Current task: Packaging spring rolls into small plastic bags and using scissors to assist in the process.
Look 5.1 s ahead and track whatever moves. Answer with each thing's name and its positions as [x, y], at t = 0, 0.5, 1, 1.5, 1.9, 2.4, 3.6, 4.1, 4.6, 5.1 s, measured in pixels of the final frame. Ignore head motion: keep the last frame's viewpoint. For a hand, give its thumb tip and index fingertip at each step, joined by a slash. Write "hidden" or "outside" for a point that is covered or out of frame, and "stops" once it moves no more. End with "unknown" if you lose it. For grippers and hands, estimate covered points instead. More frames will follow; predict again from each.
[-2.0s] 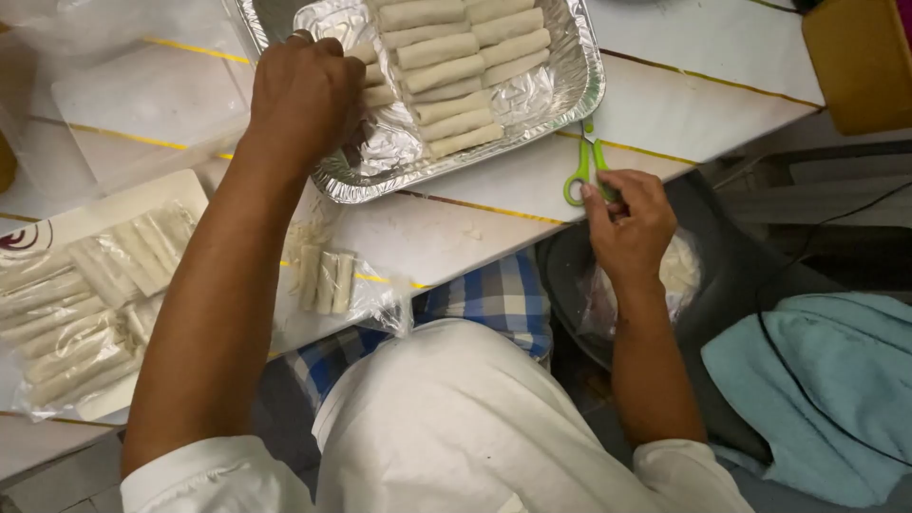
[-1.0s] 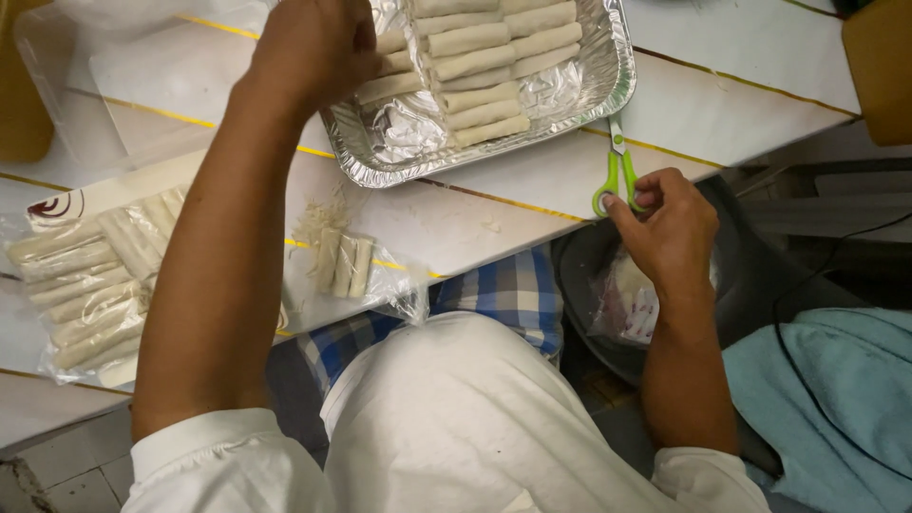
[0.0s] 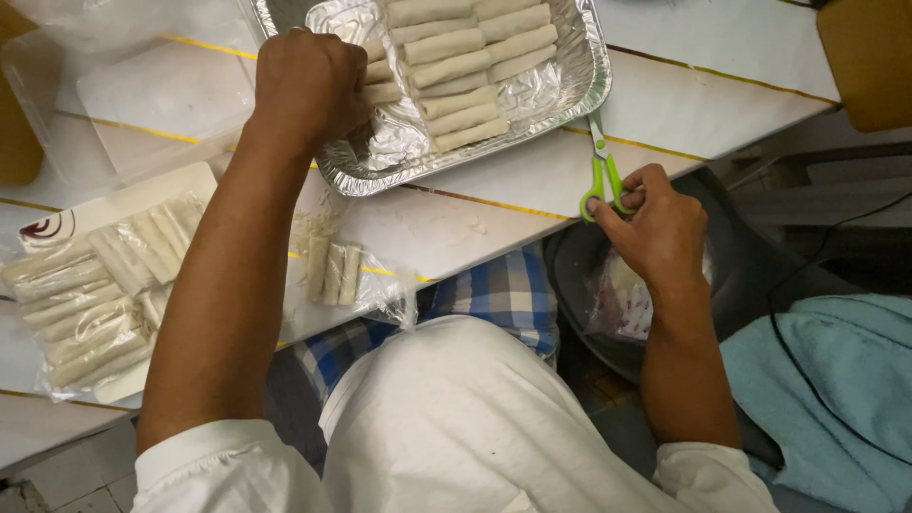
green-handled scissors: [601, 167] [603, 174] [604, 174] [604, 175] [605, 174] [605, 179] [589, 234] [465, 273] [436, 288] [432, 290]
spring roll: [372, 50] [372, 50] [372, 50] [372, 50] [372, 50] [373, 52] [351, 176] [357, 243] [364, 255] [373, 259]
left hand: [350, 105]/[349, 91] [355, 94]/[354, 87] [352, 102]/[344, 72] [361, 100]/[346, 74] [338, 99]/[353, 91] [354, 94]/[354, 91] [366, 190]/[346, 164] [371, 253]/[359, 218] [378, 262]/[371, 231] [389, 264]/[383, 234]
right hand: [594, 204]/[629, 193] [601, 214]/[629, 198] [599, 215]/[628, 201] [597, 217]/[630, 197] [597, 216]/[629, 199] [601, 221]/[626, 203] [565, 292]/[562, 244] [467, 339]/[465, 281] [440, 354]/[432, 301] [442, 356]/[433, 313]

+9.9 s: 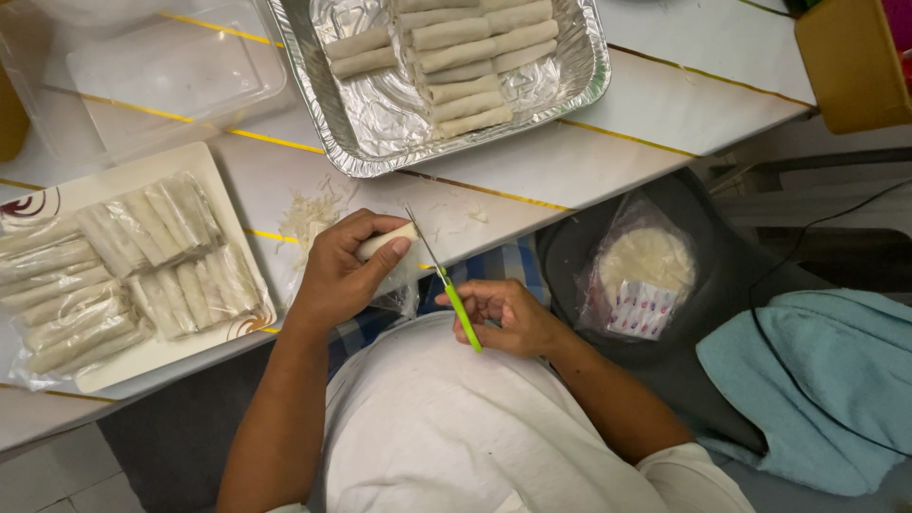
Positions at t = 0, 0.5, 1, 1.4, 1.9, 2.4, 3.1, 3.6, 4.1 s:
green-handled scissors: [445, 279] [446, 279] [449, 279] [454, 277] [450, 280] [448, 281] [470, 260] [584, 187] [606, 140]
left hand: [406, 236]/[411, 225] [406, 238]/[413, 225] [403, 237]/[414, 229] [403, 237]/[412, 227] [402, 237]/[414, 228] [405, 239]/[414, 229] [395, 236]/[407, 227] [393, 247]/[389, 220] [402, 257]/[393, 233]
right hand: [455, 337]/[441, 305] [456, 335]/[440, 302] [462, 333]/[447, 305] [467, 334]/[450, 300] [465, 338]/[445, 307] [465, 337]/[447, 309] [488, 310]/[483, 267] [589, 226]/[613, 209] [590, 174]/[621, 173]

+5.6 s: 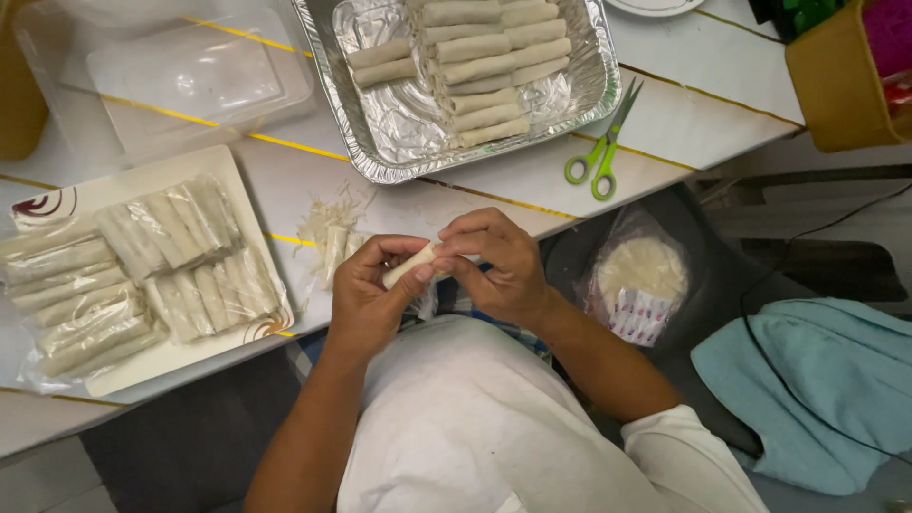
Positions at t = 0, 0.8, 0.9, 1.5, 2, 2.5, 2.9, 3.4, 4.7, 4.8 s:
spring roll: [410, 265] [416, 324] [421, 327] [437, 300] [408, 260] [399, 238] [393, 239] [402, 237] [428, 221] [431, 221]
left hand: [430, 266]/[423, 246] [432, 318]/[434, 298] [436, 330]/[435, 308] [435, 309]/[427, 283] [413, 270]/[402, 241] [413, 258]/[393, 219] [392, 254]/[380, 229] [402, 251]/[392, 232] [428, 244]/[407, 211] [437, 246]/[411, 211]
right hand: [440, 254]/[436, 249] [449, 342]/[456, 302] [442, 363]/[443, 297] [457, 311]/[455, 291] [429, 264]/[424, 245] [413, 241]/[407, 214] [407, 249]/[404, 201] [413, 248]/[413, 206] [431, 232]/[437, 196] [432, 230]/[438, 197]

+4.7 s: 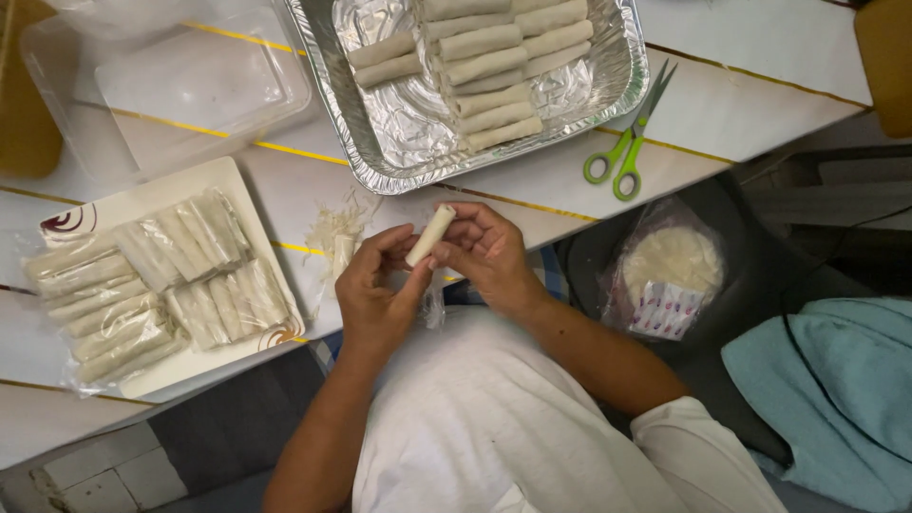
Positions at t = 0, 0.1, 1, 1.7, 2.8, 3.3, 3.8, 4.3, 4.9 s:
spring roll: [430, 235] [433, 235] [475, 272] [458, 325] [430, 301] [416, 293] [402, 301] [401, 294] [394, 300]
small clear plastic bag of spring rolls: [356, 256] [356, 256] [356, 256] [383, 285] stops
left hand: [431, 261]/[407, 227] [439, 263]/[412, 228] [452, 332]/[421, 326] [428, 333]/[430, 337] [439, 336]/[441, 336] [444, 338]/[444, 336] [447, 350]/[449, 350] [442, 354]/[444, 355] [437, 363]/[430, 362]
right hand: [434, 246]/[442, 206] [435, 244]/[443, 207] [480, 273]/[473, 241] [460, 327]/[452, 301] [449, 317]/[450, 299] [445, 316]/[442, 293] [417, 327]/[420, 277] [399, 321]/[414, 266] [390, 324]/[392, 255]

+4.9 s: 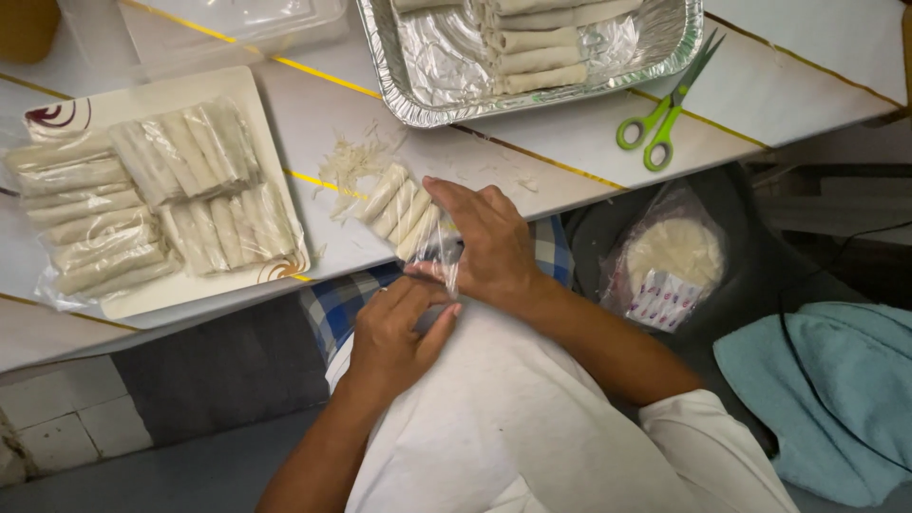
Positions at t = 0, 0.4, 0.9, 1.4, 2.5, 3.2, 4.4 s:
spring roll: [419, 232] [420, 229] [417, 236] [411, 235] [410, 226] [410, 213] [410, 213]
small clear plastic bag of spring rolls: [408, 221] [408, 217] [406, 223] [399, 221] [398, 213] [396, 203] [396, 203]
left hand: [456, 305]/[448, 303] [462, 297]/[455, 298] [451, 307]/[434, 296] [425, 302]/[399, 300] [422, 291]/[397, 294] [402, 273]/[375, 271] outside
right hand: [409, 260]/[424, 181] [408, 256]/[426, 182] [400, 263]/[424, 186] [413, 250]/[427, 188] [417, 228]/[427, 174] [441, 194]/[444, 155] [578, 188]/[600, 162]

